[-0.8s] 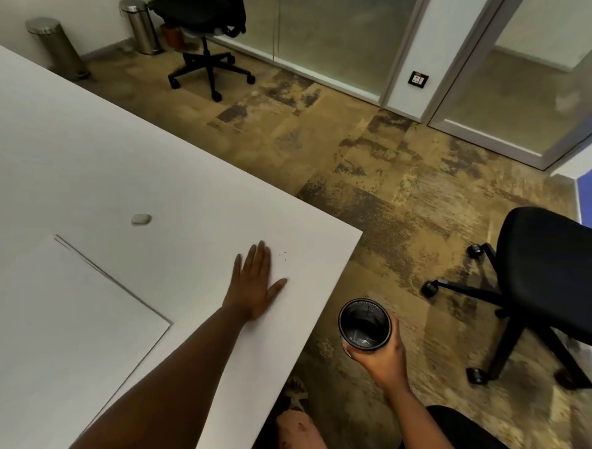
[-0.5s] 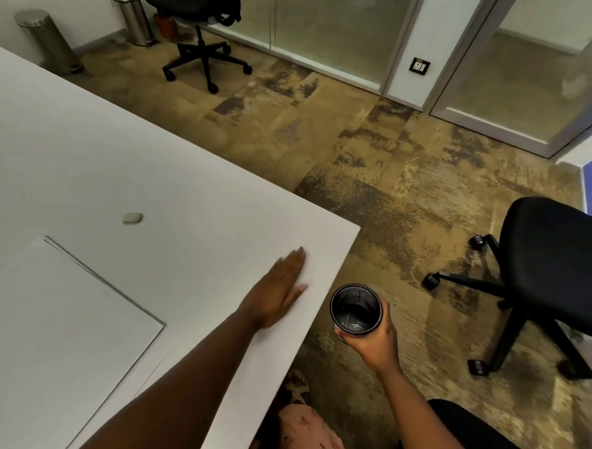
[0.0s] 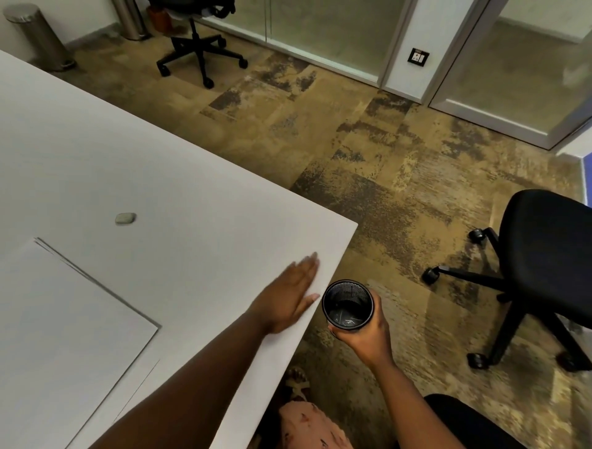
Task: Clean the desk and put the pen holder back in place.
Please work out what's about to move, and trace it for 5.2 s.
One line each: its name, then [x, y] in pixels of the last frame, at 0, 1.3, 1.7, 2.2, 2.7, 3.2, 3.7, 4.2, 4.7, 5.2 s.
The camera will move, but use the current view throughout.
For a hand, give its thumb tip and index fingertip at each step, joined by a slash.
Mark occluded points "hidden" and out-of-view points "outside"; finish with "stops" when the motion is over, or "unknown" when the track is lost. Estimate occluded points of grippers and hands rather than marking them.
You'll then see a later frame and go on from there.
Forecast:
left hand: [317, 290]/[313, 253] [346, 312]/[366, 286] [314, 278]/[304, 246] [352, 309]/[344, 274] [303, 272]/[313, 247] [322, 297]/[301, 259] [327, 288]/[336, 266] [328, 295]/[348, 267] [295, 285]/[264, 265] [327, 296]/[312, 258]

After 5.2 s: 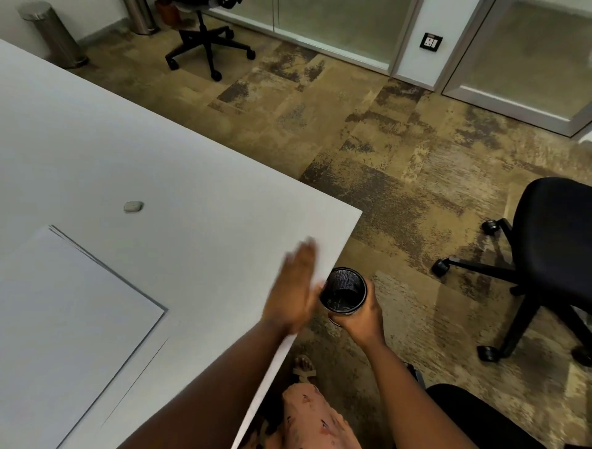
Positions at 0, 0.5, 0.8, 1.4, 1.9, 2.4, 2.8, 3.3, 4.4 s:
black mesh pen holder: [343, 293] [345, 289] [345, 289] [347, 285] [345, 274] [377, 290] [380, 240] [260, 186] [119, 142]
left hand: [328, 282]/[314, 244] [327, 281]/[316, 243] [285, 254]/[258, 229] [315, 259]/[289, 228] [369, 323]/[376, 278] [337, 296]/[354, 269] [294, 264]/[275, 223] [153, 272]/[79, 237] [114, 286]/[46, 260]
right hand: [325, 314]/[354, 279] [327, 313]/[356, 275] [328, 311]/[359, 274] [330, 307]/[361, 270] [349, 293]/[365, 273] [349, 303]/[395, 276] [344, 254]/[408, 226] [231, 210]/[281, 164] [105, 162]/[127, 116]

